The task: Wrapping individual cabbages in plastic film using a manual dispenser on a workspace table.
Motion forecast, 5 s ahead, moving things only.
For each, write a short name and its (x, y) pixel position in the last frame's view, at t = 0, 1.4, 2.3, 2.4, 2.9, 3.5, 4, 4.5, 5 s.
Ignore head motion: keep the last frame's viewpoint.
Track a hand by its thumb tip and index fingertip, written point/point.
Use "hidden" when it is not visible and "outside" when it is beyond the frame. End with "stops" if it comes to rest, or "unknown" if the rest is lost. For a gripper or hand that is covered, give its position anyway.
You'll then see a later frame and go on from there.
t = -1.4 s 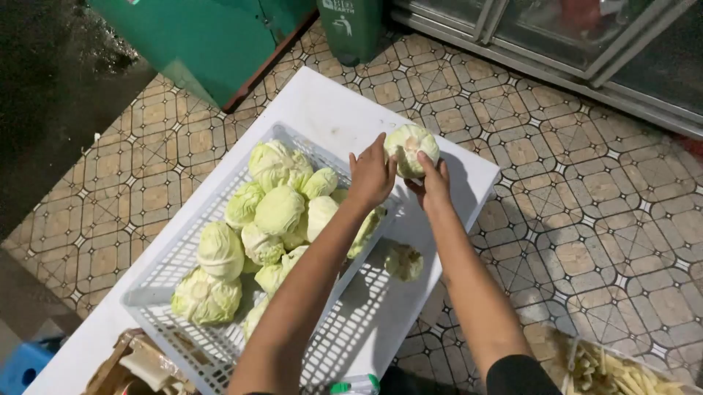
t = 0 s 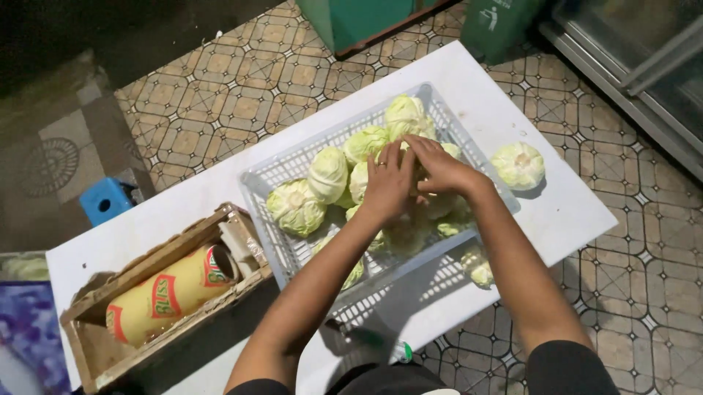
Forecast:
small ribbed cabbage: (408, 160) (246, 346) (246, 363) stops
pale blue plastic crate of cabbages: (376, 197) (376, 197) (361, 200) (363, 195) (371, 184) (374, 144) (316, 173) stops
wooden film dispenser box: (167, 298) (167, 298) (167, 298) (167, 298) (167, 298) (167, 298) (173, 290) (185, 290) (187, 296)
yellow roll of plastic film: (170, 296) (170, 296) (170, 296) (170, 296) (170, 296) (170, 296) (169, 295) (180, 295) (184, 301)
left hand: (421, 203)/(414, 149) (238, 361)/(222, 334) (235, 377)/(223, 354) (235, 375)/(225, 352) (235, 377)/(225, 356) (226, 364)/(202, 350) (151, 334)/(166, 351) (166, 329)/(182, 339) (179, 358)/(197, 353)
right hand: (420, 188)/(402, 139) (231, 348)/(230, 312) (332, 287)/(340, 271) (362, 272)/(381, 256) (379, 252)/(374, 230) (396, 197)/(386, 178) (257, 298)/(242, 276) (273, 289)/(258, 279) (275, 292)/(263, 271)

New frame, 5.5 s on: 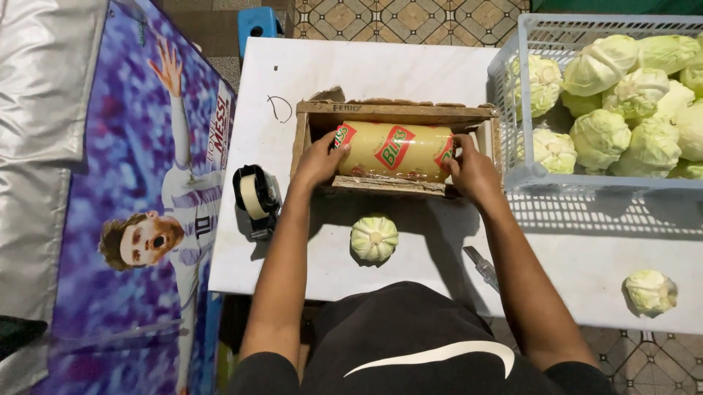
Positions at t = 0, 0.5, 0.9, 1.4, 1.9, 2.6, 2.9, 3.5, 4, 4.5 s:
left hand: (350, 146)/(342, 133) (348, 133)/(345, 149) (347, 130)/(345, 144) (358, 143)/(351, 116) (370, 150)/(369, 145) (356, 164)/(359, 160) (358, 156)/(361, 154) (441, 167)/(446, 157) (458, 153)/(454, 150) (454, 141)/(445, 143)
right hand: (446, 160)/(454, 142) (438, 149)/(443, 136) (391, 165)/(392, 155) (394, 157)/(393, 153) (401, 162)/(399, 149) (437, 167)/(436, 159) (449, 171)/(447, 155) (455, 160)/(449, 155) (387, 267)/(374, 231) (396, 224)/(384, 212)

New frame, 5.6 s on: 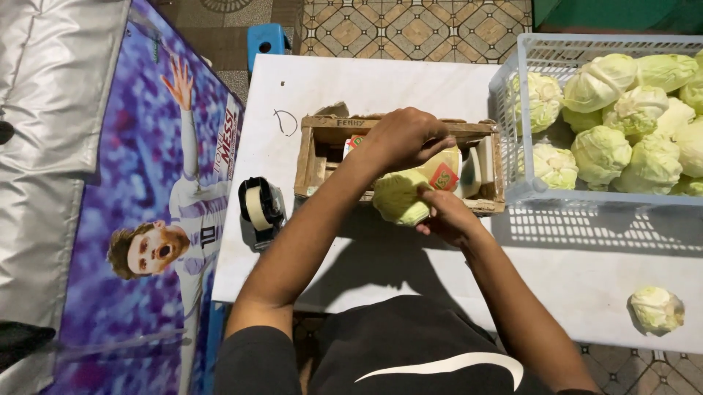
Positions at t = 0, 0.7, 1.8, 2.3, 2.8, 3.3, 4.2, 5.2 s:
small ribbed cabbage: (402, 197) hidden (407, 193) (412, 195) (413, 188) (415, 194) (411, 208) (412, 221)
left hand: (450, 142)/(434, 148) (433, 193)/(430, 192) (380, 229)/(364, 212) (416, 201)/(408, 198) (415, 204)/(405, 190) (413, 211)/(404, 176) (378, 221)/(380, 203) (378, 200)/(410, 229)
right hand: (416, 189)/(414, 198) (441, 173)/(422, 187) (418, 196)/(418, 187) (420, 206)/(423, 180) (442, 238)/(436, 249) (453, 207)/(422, 218) (429, 202)/(415, 207) (423, 245)/(418, 216)

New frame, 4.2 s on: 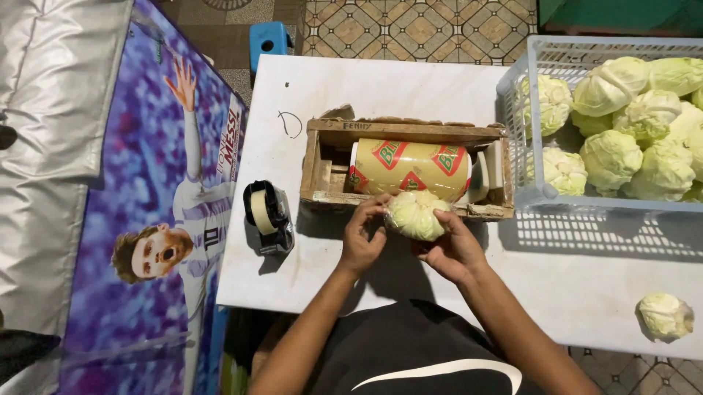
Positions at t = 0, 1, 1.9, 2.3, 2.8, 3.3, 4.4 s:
small ribbed cabbage: (417, 215) (418, 228) (420, 238) (417, 241) (415, 243) (419, 245) (415, 263)
green and grey utility knife: hidden hidden (496, 288) (511, 302) (533, 298) (463, 249) (530, 234)
left hand: (384, 228)/(386, 211) (384, 208)/(416, 236) (423, 252)/(413, 229) (419, 254)/(410, 232) (413, 252)/(411, 234) (416, 257)/(411, 243) (409, 276)/(411, 265)
right hand: (436, 210)/(421, 214) (429, 253)/(424, 223) (504, 276)/(511, 263) (500, 318)/(520, 296) (504, 318)/(515, 304) (466, 241)/(461, 216) (569, 239)/(540, 217)

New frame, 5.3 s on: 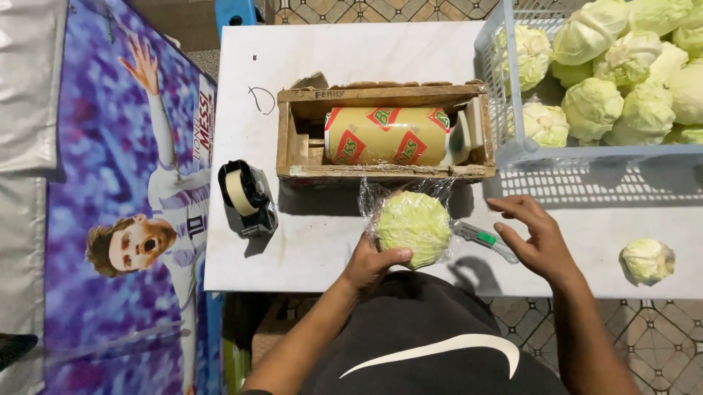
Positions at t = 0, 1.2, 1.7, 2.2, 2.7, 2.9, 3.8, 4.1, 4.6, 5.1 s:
small ribbed cabbage: (413, 228) (422, 223) (426, 232) (426, 234) (439, 234) (435, 236) (421, 236) (445, 271) (421, 221) (413, 242)
left hand: (417, 250)/(406, 200) (426, 260)/(409, 186) (421, 244)/(412, 194) (381, 201)/(392, 198) (391, 195)/(398, 200) (388, 203)/(407, 203) (378, 193)/(389, 191) (411, 228)/(418, 219) (379, 204)/(387, 192) (394, 209)/(398, 201)
right hand: (496, 227)/(491, 200) (492, 203)/(495, 170) (431, 236)/(428, 205) (433, 233)/(429, 205) (452, 230)/(442, 208) (446, 230)/(433, 213) (452, 282)/(451, 222) (453, 222)/(414, 207) (419, 254)/(444, 220) (450, 212)/(406, 219)

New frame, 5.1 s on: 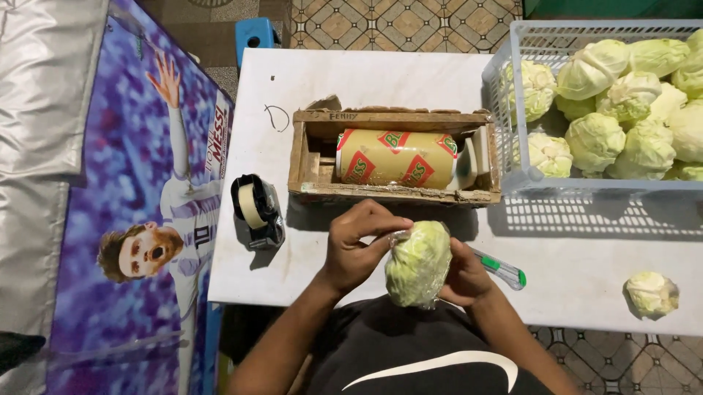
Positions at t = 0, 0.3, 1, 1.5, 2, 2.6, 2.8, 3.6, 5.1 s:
small ribbed cabbage: (418, 263) (413, 240) (426, 275) (435, 274) (391, 249) (353, 235) (335, 241) (228, 248) (238, 171)
left hand: (402, 230)/(406, 223) (375, 228)/(391, 218) (401, 239)/(409, 234) (410, 254)/(417, 251) (363, 236)/(376, 228) (332, 244)/(331, 235) (328, 256)/(298, 224) (215, 272)/(218, 256) (250, 186)/(230, 186)
right hand: (455, 235)/(412, 239) (415, 281)/(437, 237) (436, 261)/(426, 218) (414, 257)/(405, 235) (409, 268)/(425, 221) (359, 259)/(379, 216) (341, 265)/(360, 225) (300, 243)/(298, 236) (306, 246)/(311, 247)

